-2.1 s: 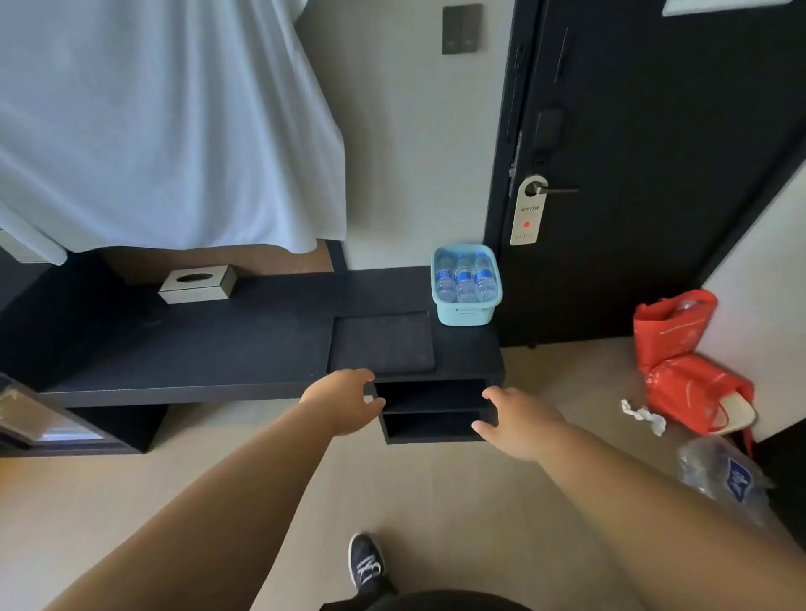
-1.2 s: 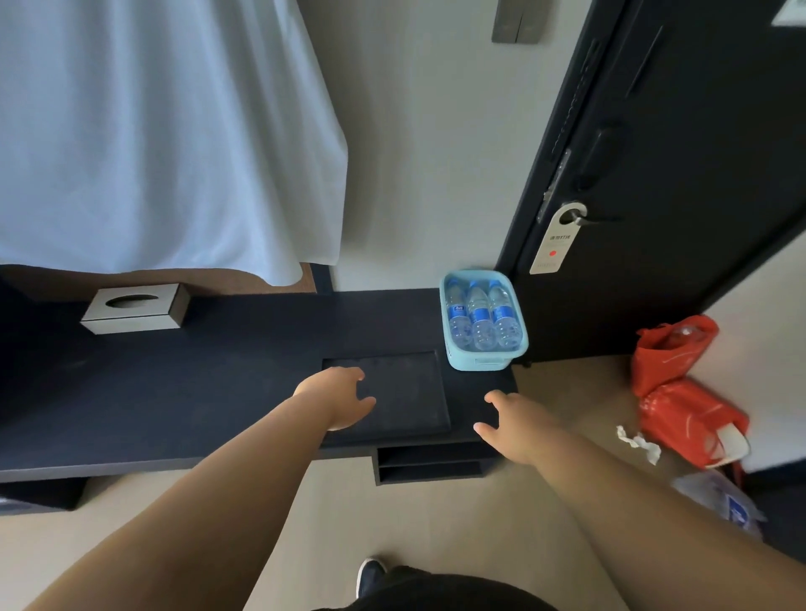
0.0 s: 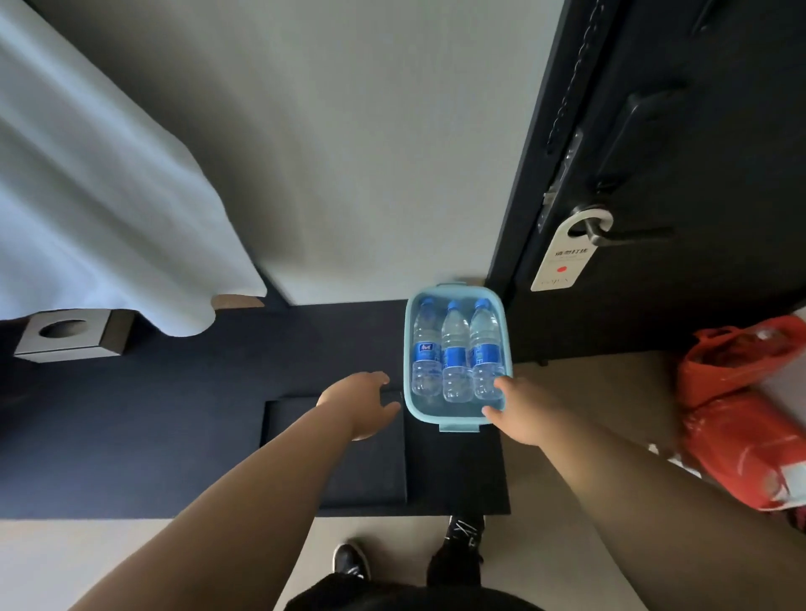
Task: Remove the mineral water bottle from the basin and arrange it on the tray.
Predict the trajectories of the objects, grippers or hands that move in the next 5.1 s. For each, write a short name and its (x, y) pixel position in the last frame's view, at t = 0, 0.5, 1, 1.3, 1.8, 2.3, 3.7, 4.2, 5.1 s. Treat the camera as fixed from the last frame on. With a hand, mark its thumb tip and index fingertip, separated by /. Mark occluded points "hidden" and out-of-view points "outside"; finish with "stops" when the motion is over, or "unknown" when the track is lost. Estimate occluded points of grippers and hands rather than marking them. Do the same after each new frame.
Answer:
water bottle with blue label: (427, 352) (427, 352) (427, 352) (427, 352) (429, 357) (430, 353) (320, 413) (266, 457) (265, 455)
water bottle with blue label: (455, 353) (455, 353) (455, 353) (455, 353) (458, 358) (458, 357) (350, 403) (301, 445) (289, 449)
left hand: (398, 402)/(385, 376) (419, 366)/(414, 352) (427, 344)/(418, 325) (438, 340)/(425, 306) (445, 332)/(421, 322) (444, 325)/(426, 310) (332, 382)/(325, 371) (274, 418)/(267, 412) (279, 414)/(262, 417)
right hand: (484, 404)/(497, 379) (464, 371)/(478, 360) (449, 342)/(464, 317) (438, 344)/(463, 310) (447, 330)/(458, 325) (452, 315)/(459, 322) (345, 358)/(356, 363) (304, 403)/(313, 413) (303, 407)/(318, 412)

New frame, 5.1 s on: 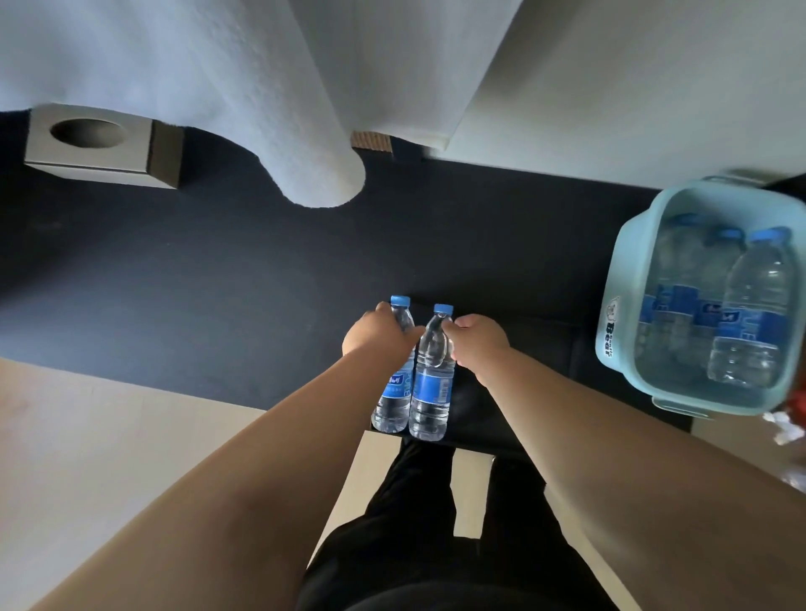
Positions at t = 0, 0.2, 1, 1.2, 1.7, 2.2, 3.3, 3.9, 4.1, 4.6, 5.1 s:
water bottle with blue label: (433, 378) (439, 379) (445, 356) stops
water bottle with blue label: (753, 314) (753, 314) (753, 314) (753, 314) (753, 314) (753, 314) (716, 291) (736, 291) (742, 304) (762, 328) (604, 370)
water bottle with blue label: (647, 306) (647, 306) (647, 306) (647, 306) (647, 306) (647, 306) (648, 279) (647, 277) (675, 278) (683, 317) (525, 357)
left hand: (417, 327)/(386, 321) (408, 334)/(386, 329) (525, 371)/(504, 346) (615, 382)/(587, 348) (702, 365)/(679, 335) (703, 355)/(678, 333) (660, 296)/(630, 301) (669, 290)/(626, 296) (703, 288)/(663, 302) (714, 337)/(671, 336) (551, 378)/(514, 371)
right hand: (443, 320)/(453, 323) (436, 342)/(448, 336) (608, 381)/(617, 355) (702, 407)/(711, 384) (796, 397)/(805, 371) (760, 347)/(774, 333) (687, 301)/(727, 301) (709, 295)/(741, 299) (713, 302)/(737, 314) (738, 331)/(743, 333) (589, 381)/(610, 376)

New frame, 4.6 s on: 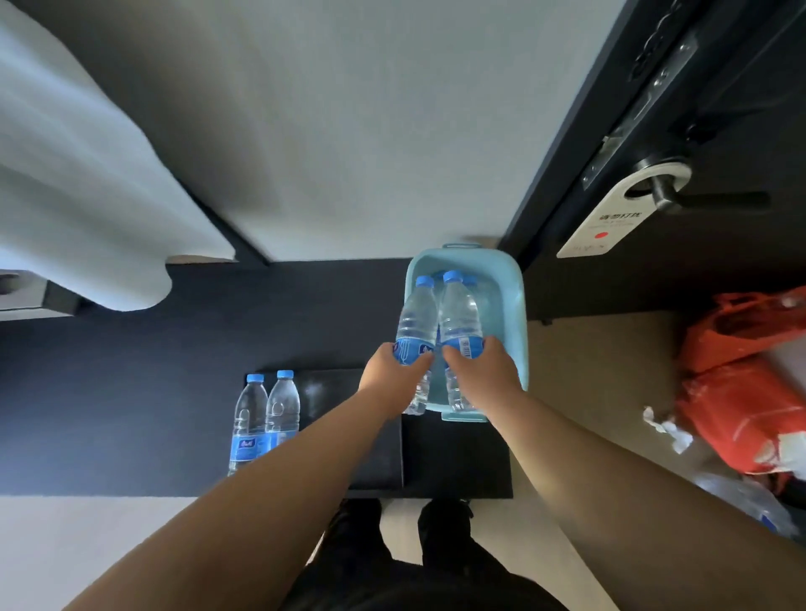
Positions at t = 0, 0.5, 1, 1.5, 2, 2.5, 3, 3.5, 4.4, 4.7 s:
water bottle with blue label: (461, 340) (373, 394) (356, 414) (350, 419) (344, 421) (344, 439) stops
water bottle with blue label: (414, 343) (328, 397) (320, 417) (320, 418) (318, 422) (311, 403) stops
water bottle with blue label: (487, 320) (487, 320) (487, 320) (487, 320) (487, 320) (487, 320) (487, 320) (487, 320) (473, 335) (478, 334)
left hand: (430, 353)/(412, 359) (341, 409)/(320, 410) (330, 429)/(306, 434) (334, 434)/(304, 437) (321, 448)/(301, 432) (346, 415)/(336, 400) (431, 367)/(421, 352) (450, 351)/(421, 317) (450, 334)/(436, 349) (454, 329)/(436, 348)
right hand: (446, 346)/(464, 347) (362, 405)/(390, 399) (341, 421)/(365, 421) (338, 429)/(360, 430) (348, 438)/(358, 439) (380, 416)/(397, 400) (479, 364)/(484, 351) (474, 358)/(478, 348) (453, 336)/(469, 354) (463, 332)/(471, 353)

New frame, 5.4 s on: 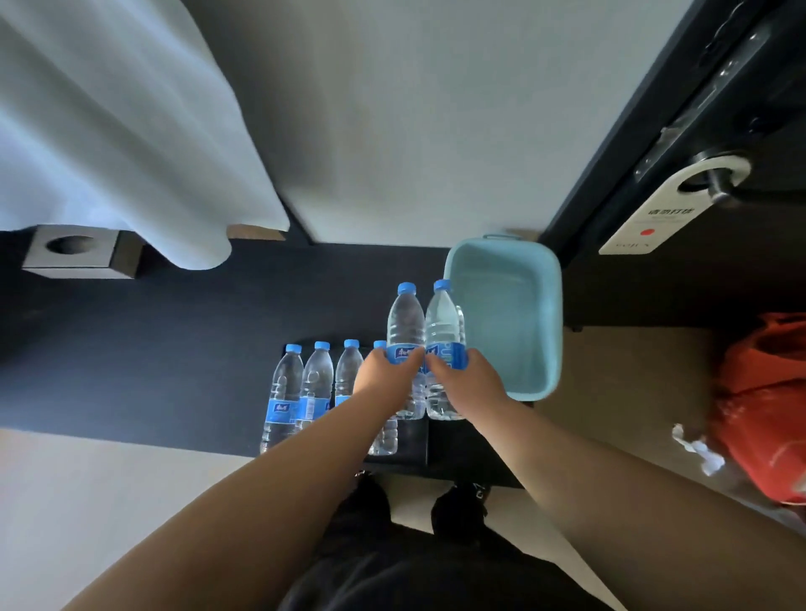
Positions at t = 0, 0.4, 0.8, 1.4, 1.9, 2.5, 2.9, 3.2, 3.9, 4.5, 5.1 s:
black tray: (365, 416) (365, 416) (365, 416) (365, 416) (365, 416) (365, 416) (365, 416) (365, 416) (362, 407) stops
water bottle with blue label: (383, 422) (383, 422) (383, 422) (383, 422) (383, 422) (383, 422) (383, 422) (383, 422) (383, 422) (353, 390) (355, 396)
water bottle with blue label: (348, 382) (348, 382) (348, 382) (348, 382) (348, 382) (348, 382) (348, 382) (348, 382) (348, 382) (334, 393) (336, 398)
water bottle with blue label: (405, 350) (351, 392) (336, 402) (364, 395) (386, 395) (393, 397) (393, 397) (393, 397) (393, 397) (383, 389) (386, 396)
water bottle with blue label: (445, 350) (396, 393) (399, 395) (399, 395) (409, 387) (409, 387) (409, 387) (409, 387) (409, 387) (395, 377) (398, 369)
left hand: (421, 349)/(404, 367) (363, 397)/(344, 404) (345, 410)/(326, 413) (371, 402)/(349, 404) (400, 403)/(365, 399) (352, 406)/(345, 402) (281, 408)/(268, 401) (288, 409)/(279, 416) (298, 373)/(281, 402) (289, 387)/(271, 397) (289, 397)/(273, 399)
right hand: (429, 352)/(445, 361) (383, 402)/(402, 404) (388, 408)/(412, 408) (395, 408)/(410, 419) (414, 395)/(421, 424) (401, 402)/(426, 415) (402, 404)/(428, 406) (414, 406)/(436, 404) (409, 370)/(425, 402) (406, 352)/(407, 393) (412, 363)/(408, 390)

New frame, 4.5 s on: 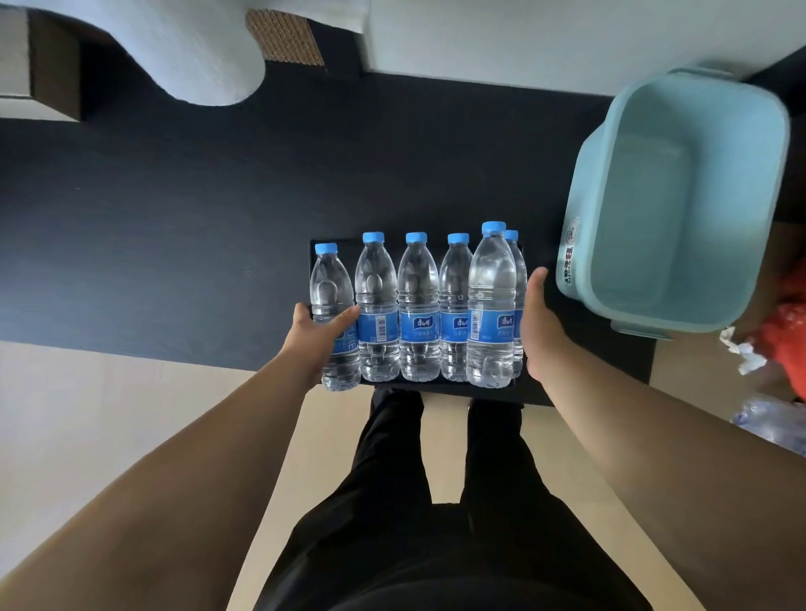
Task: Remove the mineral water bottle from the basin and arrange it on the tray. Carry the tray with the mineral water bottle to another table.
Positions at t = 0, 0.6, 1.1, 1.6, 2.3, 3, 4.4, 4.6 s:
black tray: (418, 315) (415, 317) (402, 326) (361, 317) (403, 396) outside outside outside
water bottle with blue label: (335, 320) (331, 322) (311, 336) (237, 333) (222, 443) outside outside outside
water bottle with blue label: (378, 311) (371, 314) (352, 328) (287, 325) (291, 452) outside outside outside
water bottle with blue label: (456, 311) (446, 317) (433, 330) (403, 341) (599, 587) hidden hidden hidden
water bottle with blue label: (419, 310) (378, 322) (320, 392) hidden hidden hidden hidden hidden
water bottle with blue label: (492, 309) (488, 314) (479, 328) (480, 314) (596, 328) outside outside outside
water bottle with blue label: (518, 296) (515, 283) (506, 275) (521, 233) (703, 207) hidden hidden hidden
left hand: (361, 302)/(321, 306) (352, 311)/(326, 310) (336, 318)/(301, 321) (269, 299)/(232, 304) (256, 380)/(232, 391) outside outside outside
right hand: (540, 261)/(502, 307) (530, 273)/(500, 302) (511, 277)/(483, 312) (528, 233)/(488, 279) (715, 267)/(554, 265) unknown

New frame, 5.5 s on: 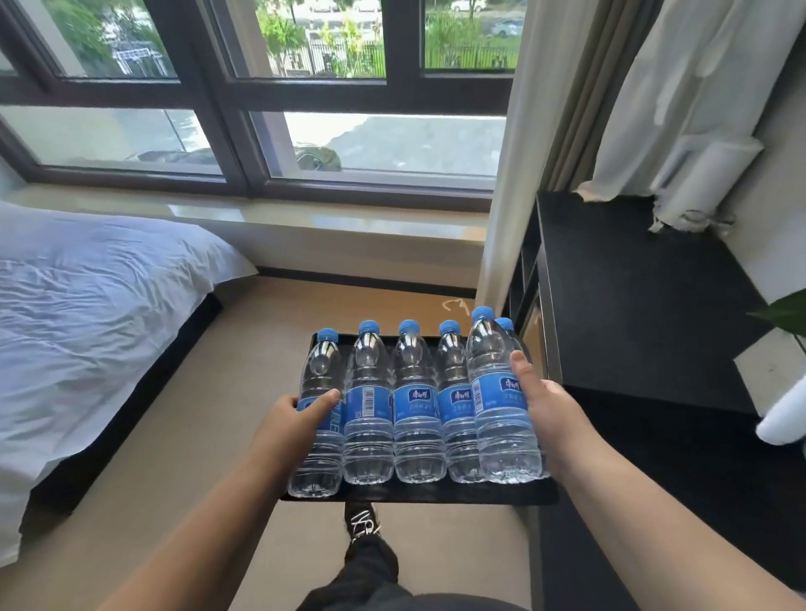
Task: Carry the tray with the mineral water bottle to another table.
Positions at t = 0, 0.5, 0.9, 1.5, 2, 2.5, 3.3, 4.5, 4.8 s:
black tray: (416, 418) (412, 304) (386, 261) (411, 228) (474, 202) (530, 200) (589, 229) (601, 253) (598, 253)
water bottle with blue label: (320, 413) (342, 291) (326, 246) (361, 215) (428, 187) (492, 179) (585, 199) (593, 222) (590, 223)
water bottle with blue label: (368, 403) (377, 290) (357, 247) (387, 217) (451, 191) (512, 187) (593, 214) (601, 237) (598, 237)
water bottle with blue label: (457, 403) (444, 295) (414, 255) (436, 223) (497, 199) (551, 203) (601, 238) (612, 264) (608, 263)
water bottle with blue label: (416, 403) (412, 293) (388, 252) (413, 221) (475, 196) (533, 197) (597, 227) (607, 251) (604, 252)
water bottle with blue label: (500, 394) (477, 291) (442, 252) (459, 220) (519, 197) (573, 207) (609, 248) (625, 274) (621, 274)
water bottle with blue label: (514, 343) (492, 253) (458, 219) (474, 192) (538, 175) (599, 190) (642, 249) (642, 281) (639, 280)
left hand: (337, 393)/(324, 408) (356, 284)/(348, 297) (341, 239)/(333, 252) (374, 210)/(366, 223) (439, 185)/(430, 197) (504, 179)/(493, 189) (595, 202)/(585, 210) (599, 230)/(591, 231) (593, 231)/(586, 231)
right hand: (510, 351)/(504, 381) (480, 248)/(485, 290) (449, 219)/(452, 256) (468, 192)/(467, 225) (531, 171)/(526, 203) (589, 185)/(575, 214) (637, 241)/(613, 271) (632, 266)/(625, 295) (629, 264)/(621, 294)

